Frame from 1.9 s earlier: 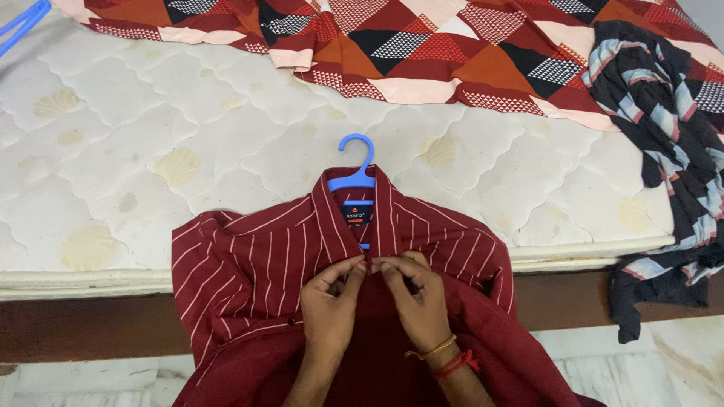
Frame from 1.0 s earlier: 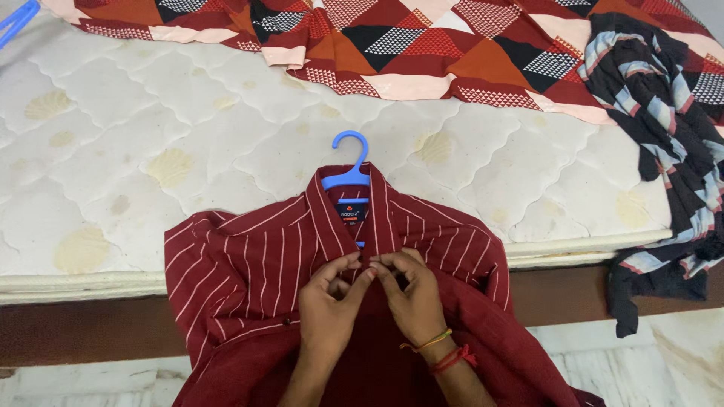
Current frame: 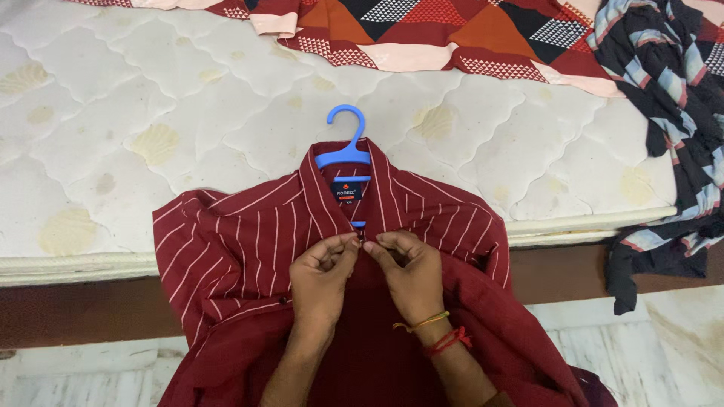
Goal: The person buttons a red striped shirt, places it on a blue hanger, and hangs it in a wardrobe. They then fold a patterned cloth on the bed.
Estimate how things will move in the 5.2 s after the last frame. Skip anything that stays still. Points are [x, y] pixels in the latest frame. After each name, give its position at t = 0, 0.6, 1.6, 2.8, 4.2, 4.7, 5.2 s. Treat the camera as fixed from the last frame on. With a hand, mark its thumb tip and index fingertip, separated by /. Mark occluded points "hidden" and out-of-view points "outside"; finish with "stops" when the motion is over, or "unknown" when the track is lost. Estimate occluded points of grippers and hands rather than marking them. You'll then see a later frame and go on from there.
left hand: [354, 245]/[356, 235] [355, 247]/[356, 236] [364, 255]/[356, 242] [346, 244]/[358, 245] [327, 269]/[327, 253] [331, 275]/[329, 256] [340, 269]/[339, 267]
right hand: [369, 248]/[374, 241] [369, 250]/[374, 243] [368, 256]/[368, 249] [365, 249]/[369, 243] [380, 250]/[399, 249] [407, 259]/[402, 246] [378, 257]/[384, 251]

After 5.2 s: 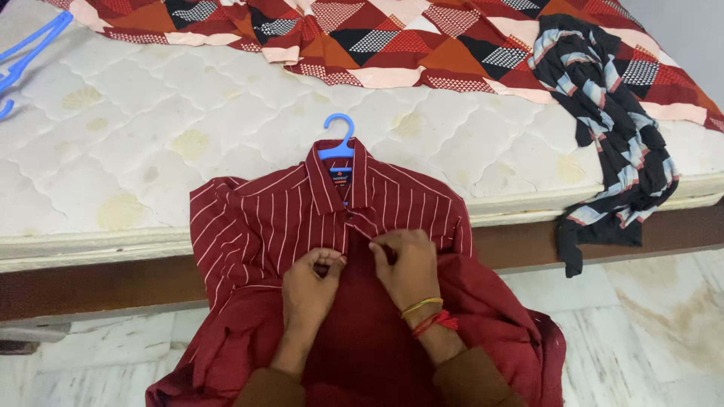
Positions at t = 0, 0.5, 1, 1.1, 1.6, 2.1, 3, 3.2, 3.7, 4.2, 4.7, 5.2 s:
red striped shirt: [348, 277] [343, 289] [345, 291] [345, 292] [345, 294] [344, 296] [341, 297] [341, 298] [342, 297] [346, 301] [343, 294] [339, 292]
left hand: [342, 260]/[341, 260] [346, 265]/[347, 260] [347, 265]/[347, 261] [347, 263]/[348, 259] [343, 264]/[347, 259] [343, 262]/[345, 256] [340, 261]/[342, 257] [341, 262]/[337, 252] [319, 285]/[306, 272] [298, 269]/[294, 252] [340, 306]/[340, 292] [352, 314]/[345, 283]
right hand: [373, 246]/[378, 241] [363, 263]/[363, 254] [375, 253]/[380, 240] [367, 266]/[373, 257] [357, 270]/[356, 263] [356, 269]/[353, 264] [356, 267]/[354, 267] [354, 265]/[350, 266] [385, 271]/[384, 255] [375, 278]/[384, 269] [359, 302]/[359, 293] [356, 290]/[351, 286]

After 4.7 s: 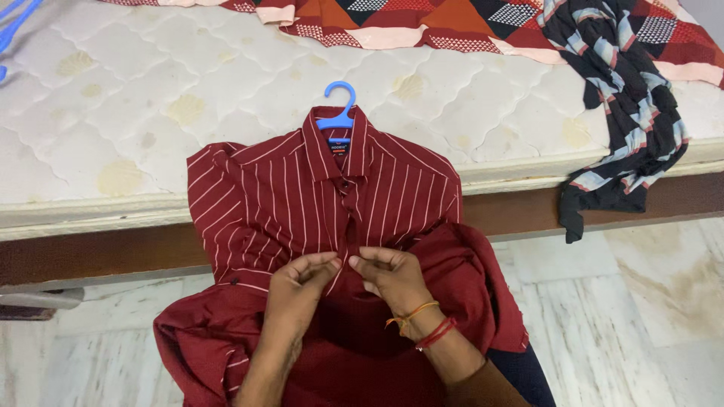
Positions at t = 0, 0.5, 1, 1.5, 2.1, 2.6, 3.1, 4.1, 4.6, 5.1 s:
left hand: [335, 263]/[336, 251] [346, 271]/[340, 243] [338, 265]/[340, 267] [339, 263]/[332, 259] [336, 261]/[328, 262] [349, 261]/[347, 254] [341, 255]/[344, 255] stops
right hand: [355, 262]/[356, 254] [351, 251]/[348, 248] [355, 247]/[353, 245] [357, 255]/[349, 247] [366, 251]/[364, 254] [355, 259]/[360, 263] [353, 266]/[358, 252] [350, 262]/[349, 254] stops

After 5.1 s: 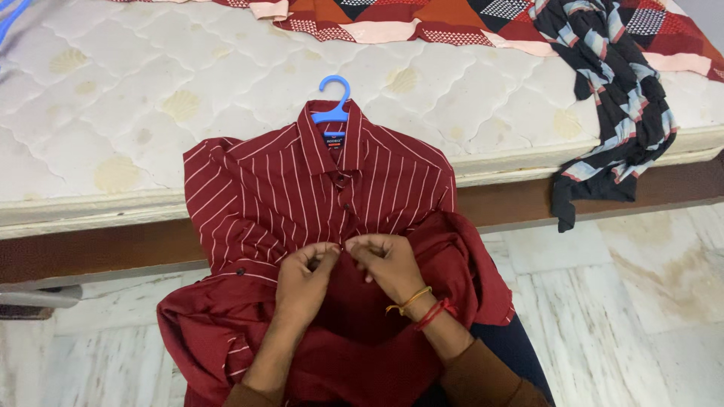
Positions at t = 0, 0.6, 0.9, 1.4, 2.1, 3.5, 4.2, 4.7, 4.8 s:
red striped shirt: [334, 244] [334, 244] [334, 242] [334, 244] [339, 252] [344, 274] [348, 282] [347, 270] [347, 273]
left hand: [334, 249]/[339, 250] [332, 252]/[338, 254] [329, 248]/[333, 249] [325, 255]/[318, 246] [226, 307]/[193, 307] [262, 354]/[255, 334] [294, 338]/[291, 328] [315, 324]/[304, 319] [337, 312]/[328, 308]
right hand: [349, 249]/[345, 247] [345, 258]/[344, 258] [345, 252]/[343, 260] [378, 252]/[375, 243] [509, 275]/[533, 266] [377, 322]/[376, 316] [378, 317]/[375, 312] [375, 315]/[377, 308] [376, 306]/[375, 299]

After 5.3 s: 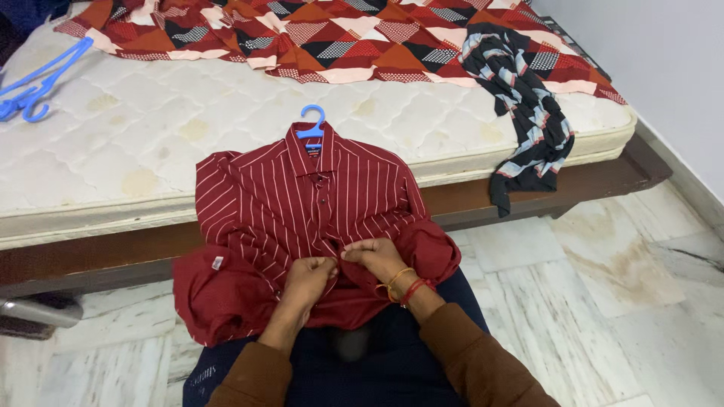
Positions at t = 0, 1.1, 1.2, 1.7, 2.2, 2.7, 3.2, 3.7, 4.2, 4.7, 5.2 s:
left hand: [333, 259]/[339, 271] [331, 255]/[339, 262] [331, 255]/[340, 258] [331, 255]/[339, 260] [323, 260]/[320, 252] [294, 286]/[282, 278] [299, 280]/[299, 276] [288, 309]/[284, 308] [331, 276]/[336, 277] [325, 274]/[333, 278] [325, 274]/[336, 276]
right hand: [344, 255]/[343, 253] [345, 256]/[343, 256] [343, 257]/[342, 256] [344, 260]/[342, 260] [352, 246]/[347, 251] [342, 282]/[362, 286] [337, 266]/[341, 270] [334, 295]/[339, 300] [344, 273]/[338, 271] [339, 285]/[338, 270] [340, 277]/[337, 271]

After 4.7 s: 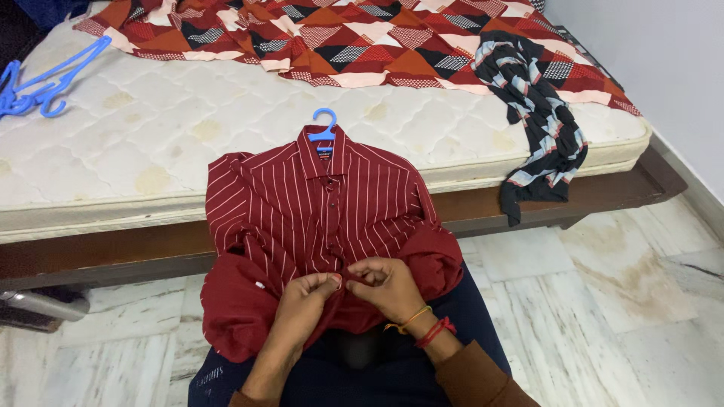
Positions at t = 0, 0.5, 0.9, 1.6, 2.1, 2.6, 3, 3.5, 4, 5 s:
left hand: [336, 276]/[344, 280] [336, 276]/[346, 278] [336, 279]/[343, 281] [339, 283]/[336, 280] [285, 313]/[282, 302] [302, 312]/[292, 315] [330, 345]/[327, 339] [338, 315]/[336, 308] [343, 299]/[345, 287] [346, 304]/[349, 293]
right hand: [349, 288]/[348, 273] [351, 280]/[347, 273] [350, 285]/[348, 281] [356, 272]/[352, 276] [379, 306]/[390, 295] [368, 306]/[388, 298] [362, 352]/[371, 347] [363, 315]/[355, 296] [366, 293]/[365, 277] [358, 302]/[360, 282]

